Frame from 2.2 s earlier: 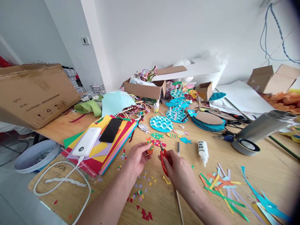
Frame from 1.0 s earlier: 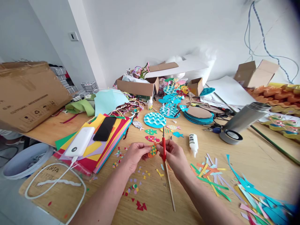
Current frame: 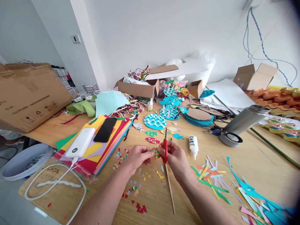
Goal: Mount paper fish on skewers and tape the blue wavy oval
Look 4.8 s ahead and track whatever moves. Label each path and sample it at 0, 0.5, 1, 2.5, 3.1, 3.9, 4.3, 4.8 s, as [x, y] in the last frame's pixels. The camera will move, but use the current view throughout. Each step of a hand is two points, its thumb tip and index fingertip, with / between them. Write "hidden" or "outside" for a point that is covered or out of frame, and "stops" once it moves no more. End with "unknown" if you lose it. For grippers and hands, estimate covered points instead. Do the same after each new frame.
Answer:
red-handled scissors: [165, 149] [166, 148] [167, 148] [192, 199] [189, 194] stops
green and orange dotted paper fish: [155, 153] [156, 154] [155, 151] [144, 142] [152, 150] [151, 151] [151, 147] [153, 150]
left hand: [156, 153]/[155, 157] [156, 156]/[154, 158] [155, 153]/[152, 155] [144, 145]/[143, 148] [150, 152]/[150, 154] [151, 152]/[149, 155] [150, 148]/[149, 151] [152, 150]/[150, 153]
right hand: [155, 148]/[161, 146] [156, 148]/[162, 146] [157, 147]/[162, 145] [203, 198]/[197, 198] [183, 160]/[186, 167] [151, 154]/[151, 147] [151, 149]/[149, 144] [149, 145]/[152, 149]

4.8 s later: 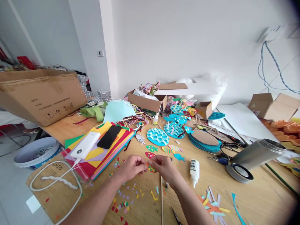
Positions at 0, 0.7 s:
green and orange dotted paper fish: [150, 167] [167, 148]
left hand: [149, 166]/[147, 169] [146, 159]/[144, 157]
right hand: [147, 160]/[150, 166] [169, 150]/[171, 153]

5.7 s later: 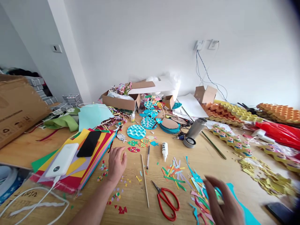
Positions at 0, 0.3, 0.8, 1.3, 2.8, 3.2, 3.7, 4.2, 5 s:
white glue bottle: [165, 151] [164, 149] [177, 146] [180, 150] stops
pen: [148, 157] [148, 157] [148, 157] [150, 155] [162, 146] [162, 146] [162, 146] [162, 146] [168, 145]
wooden skewer: [145, 180] [145, 180] [145, 180] [145, 180] [157, 169] [157, 169] [159, 165] stops
left hand: [124, 153]/[126, 149] [122, 154]/[124, 149] [122, 153]/[124, 148] [122, 153]/[123, 148] [121, 153]/[124, 148] [123, 154]/[126, 150] [121, 149]/[121, 145] [120, 164]/[121, 159] [125, 178]/[126, 171]

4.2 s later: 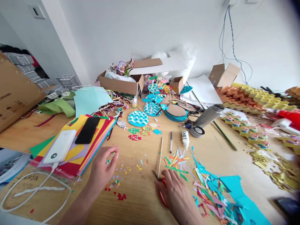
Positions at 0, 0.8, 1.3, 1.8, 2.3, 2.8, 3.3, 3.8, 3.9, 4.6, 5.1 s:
white glue bottle: [186, 139] [186, 139] [184, 134] stops
pen: [171, 142] [174, 135] stops
wooden skewer: [160, 156] [160, 156] [160, 156] [162, 157] [180, 139] stops
left hand: [117, 155]/[119, 149] [123, 169]/[125, 162] [127, 168]/[128, 161] [122, 170]/[124, 163] [120, 171]/[121, 164] [116, 171]/[118, 164] [107, 170]/[110, 163] [100, 172]/[105, 164] [99, 172]/[104, 164] [94, 194]/[105, 185] [104, 192]/[116, 183]

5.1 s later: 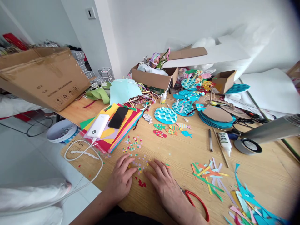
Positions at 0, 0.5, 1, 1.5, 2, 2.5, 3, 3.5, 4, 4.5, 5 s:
colourful paper confetti scraps: [141, 164] [141, 164] [141, 164] [141, 164] [133, 167] [131, 167] [140, 166] [141, 165] [141, 172] [140, 180] [141, 179]
left hand: [128, 173]/[139, 170] [122, 170]/[132, 167] [120, 169]/[129, 166] [120, 168]/[130, 163] [121, 163]/[129, 161] [123, 164]/[131, 161] [133, 168]/[137, 153] [151, 207]/[160, 181] [149, 183]/[157, 165] [144, 182]/[150, 164] [143, 183]/[150, 169]
right hand: [156, 179]/[145, 172] [152, 171]/[143, 163] [160, 169]/[149, 158] [154, 171]/[145, 161] [140, 167]/[134, 159] [138, 168]/[132, 159] [165, 188]/[163, 170] [166, 182]/[164, 169] [162, 179]/[159, 168] [163, 180]/[162, 171] [165, 180]/[163, 173]

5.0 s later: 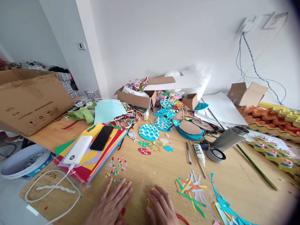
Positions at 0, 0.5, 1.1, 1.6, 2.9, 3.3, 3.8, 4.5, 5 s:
blue wavy paper oval: [149, 132] [149, 132] [149, 132] [149, 132] [149, 132] [149, 132] [149, 132] [154, 133] [156, 174]
colourful paper confetti scraps: [123, 209] [120, 185] [119, 190] [118, 196] [118, 196] [118, 196] [118, 196] [118, 196] hidden
left hand: [127, 215]/[135, 195] [122, 224]/[131, 196] [128, 198]/[136, 180] [135, 159]/[138, 147] [134, 161]/[139, 152] [136, 161]/[139, 153] [138, 128]/[138, 127] [139, 132]/[139, 130] [135, 172]/[136, 165]
right hand: [149, 206]/[147, 197] [150, 205]/[147, 198] [154, 202]/[151, 191] [160, 155]/[155, 154] [175, 146]/[172, 145] [174, 145]/[171, 145] unknown

